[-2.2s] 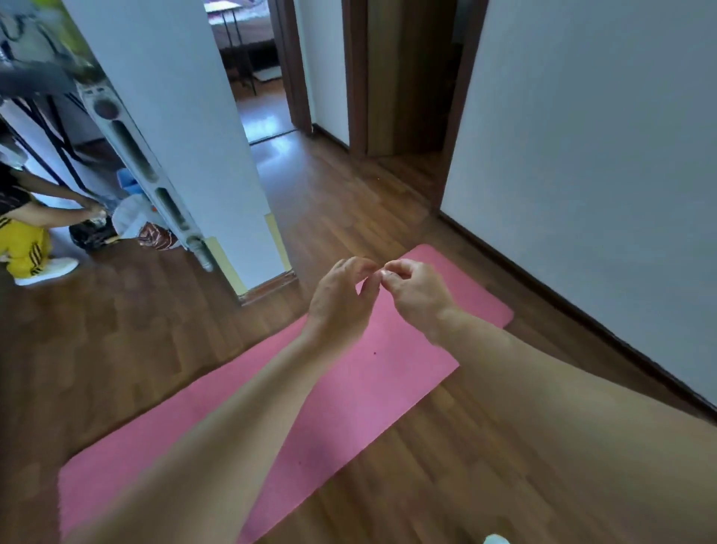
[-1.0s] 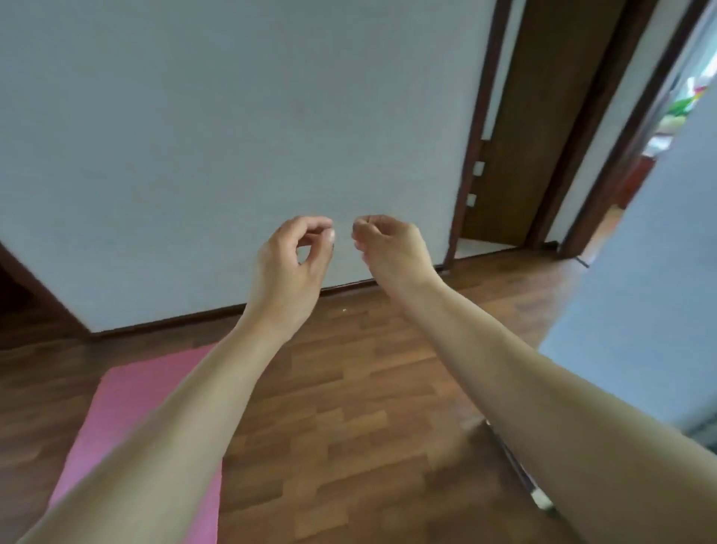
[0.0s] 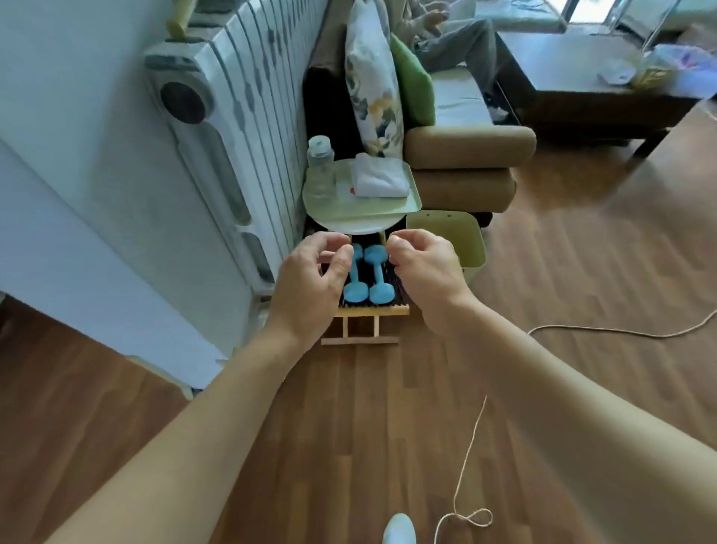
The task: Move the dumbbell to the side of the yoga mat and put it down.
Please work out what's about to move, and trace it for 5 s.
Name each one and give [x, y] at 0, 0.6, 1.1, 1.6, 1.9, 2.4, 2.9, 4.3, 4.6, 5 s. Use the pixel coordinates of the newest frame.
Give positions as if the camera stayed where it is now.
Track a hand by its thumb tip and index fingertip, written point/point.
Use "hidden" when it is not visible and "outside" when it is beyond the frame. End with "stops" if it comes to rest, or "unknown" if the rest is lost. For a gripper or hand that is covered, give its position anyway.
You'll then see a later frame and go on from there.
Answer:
blue dumbbell: [354, 273] [354, 273] [355, 268] [355, 275] [347, 275] [326, 264] [314, 253] hidden hidden hidden
blue dumbbell: [379, 274] [379, 274] [377, 270] [379, 274] [373, 271] [358, 261] [355, 231] hidden hidden hidden
left hand: [349, 243]/[352, 238] [356, 236]/[358, 238] [360, 271]/[351, 267] [359, 275]/[348, 270] [353, 273]/[343, 271] [332, 261]/[321, 260] [321, 244]/[306, 247] unknown
right hand: [391, 233]/[384, 232] [382, 231]/[384, 234] [370, 270]/[379, 268] [374, 276]/[380, 274] [368, 272]/[372, 270] [350, 259]/[355, 258] [343, 235]/[344, 229] unknown

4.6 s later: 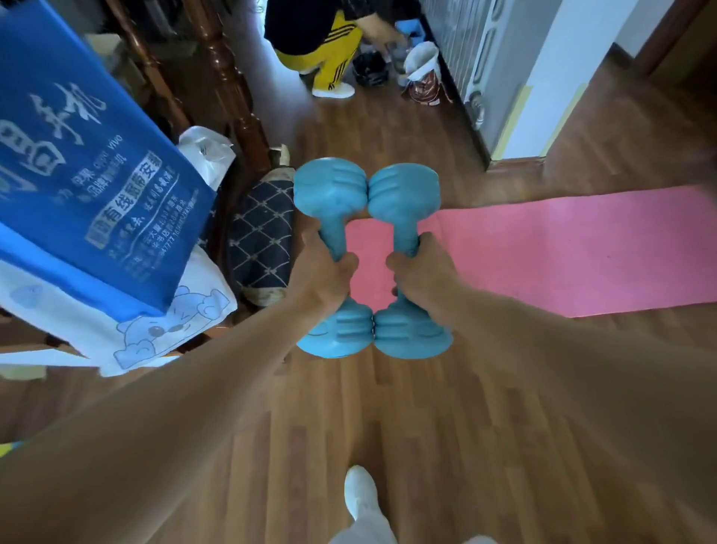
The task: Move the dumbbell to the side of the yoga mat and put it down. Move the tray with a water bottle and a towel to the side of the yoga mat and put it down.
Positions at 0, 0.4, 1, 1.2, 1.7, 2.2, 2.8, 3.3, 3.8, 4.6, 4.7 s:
blue dumbbell: [334, 256] [343, 199] [341, 255] [336, 275] [324, 288] stops
blue dumbbell: [407, 258] [395, 208] [368, 259] [360, 277] [347, 290] [343, 290] [342, 289] [342, 290] [342, 290] hidden hidden
left hand: [355, 252]/[332, 233] [354, 201]/[338, 191] [346, 256]/[343, 251] [340, 273]/[337, 270] [329, 287]/[322, 283] [327, 290]/[317, 286] [331, 286]/[316, 282] [335, 273]/[323, 270] [351, 255]/[342, 253] [446, 171]/[436, 169] [469, 146]/[457, 144]
right hand: [393, 254]/[401, 254] [382, 205]/[388, 201] [361, 257]/[365, 255] [354, 274]/[356, 275] [340, 288]/[346, 287] [338, 289]/[341, 285] [341, 281]/[344, 283] [339, 276]/[339, 281] [358, 257]/[357, 260] [455, 169]/[449, 176] [478, 142]/[470, 151]

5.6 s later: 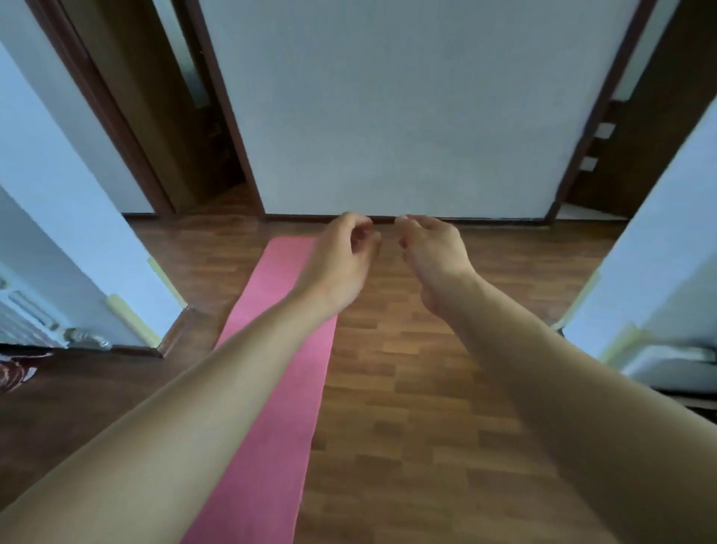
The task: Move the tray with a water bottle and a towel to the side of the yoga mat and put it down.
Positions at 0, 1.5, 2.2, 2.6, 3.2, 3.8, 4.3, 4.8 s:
left hand: [382, 228]/[377, 219] outside outside outside outside outside outside outside
right hand: [400, 221]/[393, 229] outside outside outside outside outside outside outside

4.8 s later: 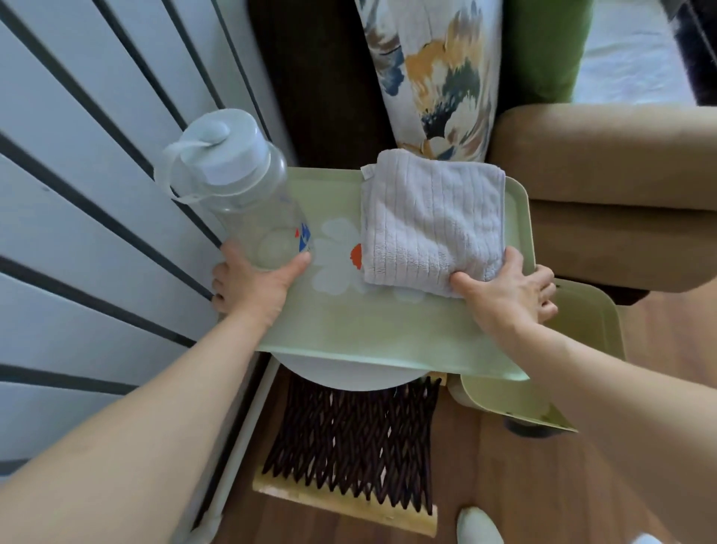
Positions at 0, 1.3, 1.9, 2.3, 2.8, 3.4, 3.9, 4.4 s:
light green tray: [381, 275] hidden hidden hidden hidden hidden outside outside
clear water bottle with white lid: [247, 193] hidden hidden hidden hidden hidden outside outside
folded light grey towel: [432, 224] hidden hidden hidden hidden hidden outside outside

